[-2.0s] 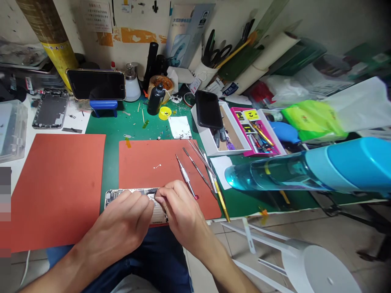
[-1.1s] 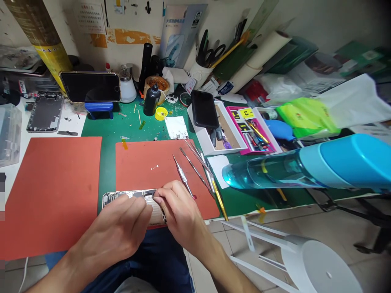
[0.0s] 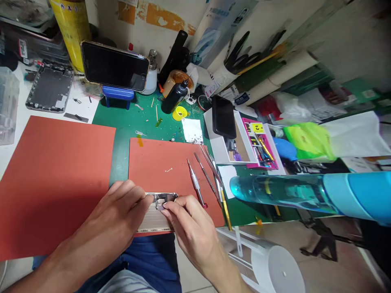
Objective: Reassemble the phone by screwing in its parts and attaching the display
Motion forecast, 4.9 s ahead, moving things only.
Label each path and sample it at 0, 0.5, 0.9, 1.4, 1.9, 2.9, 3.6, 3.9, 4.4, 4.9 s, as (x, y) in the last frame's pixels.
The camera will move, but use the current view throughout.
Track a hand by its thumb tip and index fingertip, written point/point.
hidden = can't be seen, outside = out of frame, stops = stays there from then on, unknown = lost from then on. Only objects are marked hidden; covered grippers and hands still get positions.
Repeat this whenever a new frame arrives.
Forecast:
left hand: (136, 207)/(151, 210) (137, 208)/(151, 212) (140, 211)/(156, 209) (140, 211)/(157, 207) (139, 209)/(155, 208) (145, 210)/(158, 208) (146, 209)/(157, 207) (147, 211)/(161, 204) (151, 217)/(163, 204) (150, 217)/(164, 205)
right hand: (169, 210)/(163, 206) (169, 206)/(163, 203) (169, 206)/(164, 203) (168, 205)/(162, 200) (169, 203)/(164, 198) (173, 207)/(164, 200) (175, 211)/(163, 199) (178, 207)/(170, 199) (179, 205)/(172, 200) (188, 212)/(180, 208)

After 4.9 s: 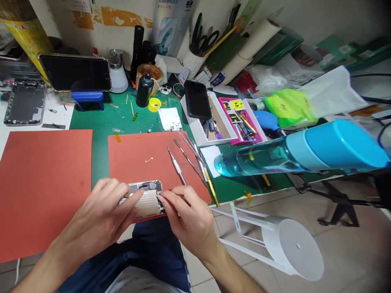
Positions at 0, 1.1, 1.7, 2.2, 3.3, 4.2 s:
tiny silver metal bracket: (149, 160) hidden hidden hidden (153, 212) hidden
left hand: (132, 207)/(144, 194) (128, 205)/(136, 199) (130, 208)/(134, 209) (134, 205)/(137, 210) (138, 209)/(144, 215) (136, 208)/(144, 213)
right hand: (167, 197)/(160, 194) (157, 180)/(151, 186) (157, 202)/(146, 199) (168, 201)/(160, 199) (161, 211)/(153, 215) (163, 202)/(159, 201)

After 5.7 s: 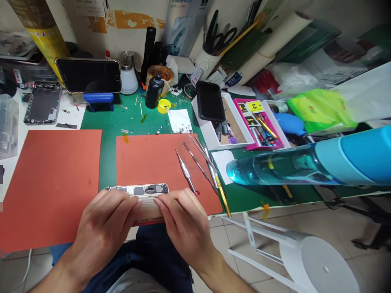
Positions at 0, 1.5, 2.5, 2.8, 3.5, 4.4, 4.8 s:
left hand: (136, 206)/(141, 207) (135, 211)/(143, 213) (149, 215)/(154, 219) (134, 215)/(146, 226) (134, 208)/(146, 218) (131, 212)/(135, 211) (132, 212)/(137, 212)
right hand: (164, 201)/(157, 201) (162, 202)/(154, 204) (166, 212)/(158, 211) (166, 205)/(160, 205) (162, 195)/(158, 201) (177, 205)/(173, 204) (163, 200)/(153, 200)

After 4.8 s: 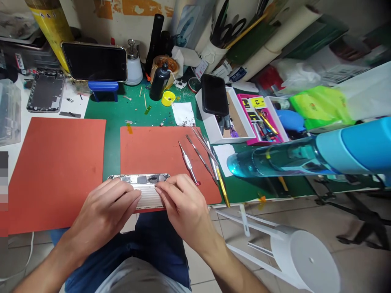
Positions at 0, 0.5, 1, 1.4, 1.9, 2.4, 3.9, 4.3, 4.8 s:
left hand: (135, 198)/(140, 199) (143, 200)/(155, 198) (144, 191)/(146, 198) (144, 192)/(149, 196) (142, 198)/(148, 200) (138, 193)/(145, 199) (145, 202)/(151, 204) (146, 207)/(157, 205) (152, 205)/(162, 204)
right hand: (166, 188)/(156, 188) (160, 192)/(157, 201) (163, 193)/(156, 194) (163, 193)/(156, 197) (164, 195)/(156, 201) (164, 196)/(158, 198) (164, 203)/(158, 204) (165, 206)/(157, 208) (167, 203)/(161, 202)

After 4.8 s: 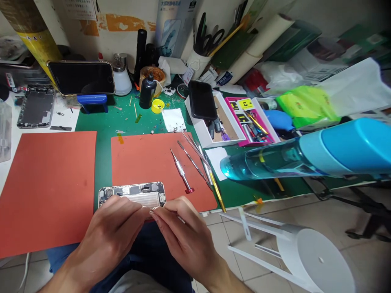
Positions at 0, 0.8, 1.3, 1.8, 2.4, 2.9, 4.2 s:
left hand: (144, 218)/(154, 216) (132, 208)/(145, 195) (138, 201)/(144, 203) (141, 200)/(143, 206) (144, 201)/(146, 202) stops
right hand: (160, 215)/(153, 215) (164, 199)/(158, 200) (164, 200)/(156, 199) (165, 200)/(157, 198) (164, 198)/(157, 199) (166, 198)/(159, 198) (166, 198)/(158, 196)

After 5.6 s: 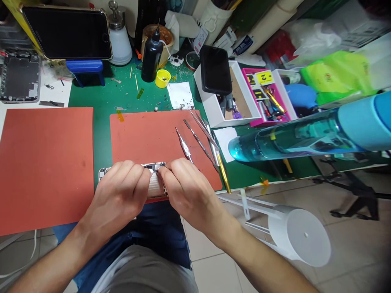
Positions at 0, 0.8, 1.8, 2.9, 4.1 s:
open silver phone chassis: (133, 182) (134, 181) (134, 181) (136, 183) (138, 174)
left hand: (141, 179)/(146, 184) (143, 177)/(147, 182) (143, 176)/(145, 185) (135, 200)/(131, 179) (139, 193)/(159, 185)
right hand: (169, 175)/(160, 183) (172, 173)/(166, 175) (171, 171)/(171, 182) (161, 199)/(160, 182) (176, 195)/(167, 186)

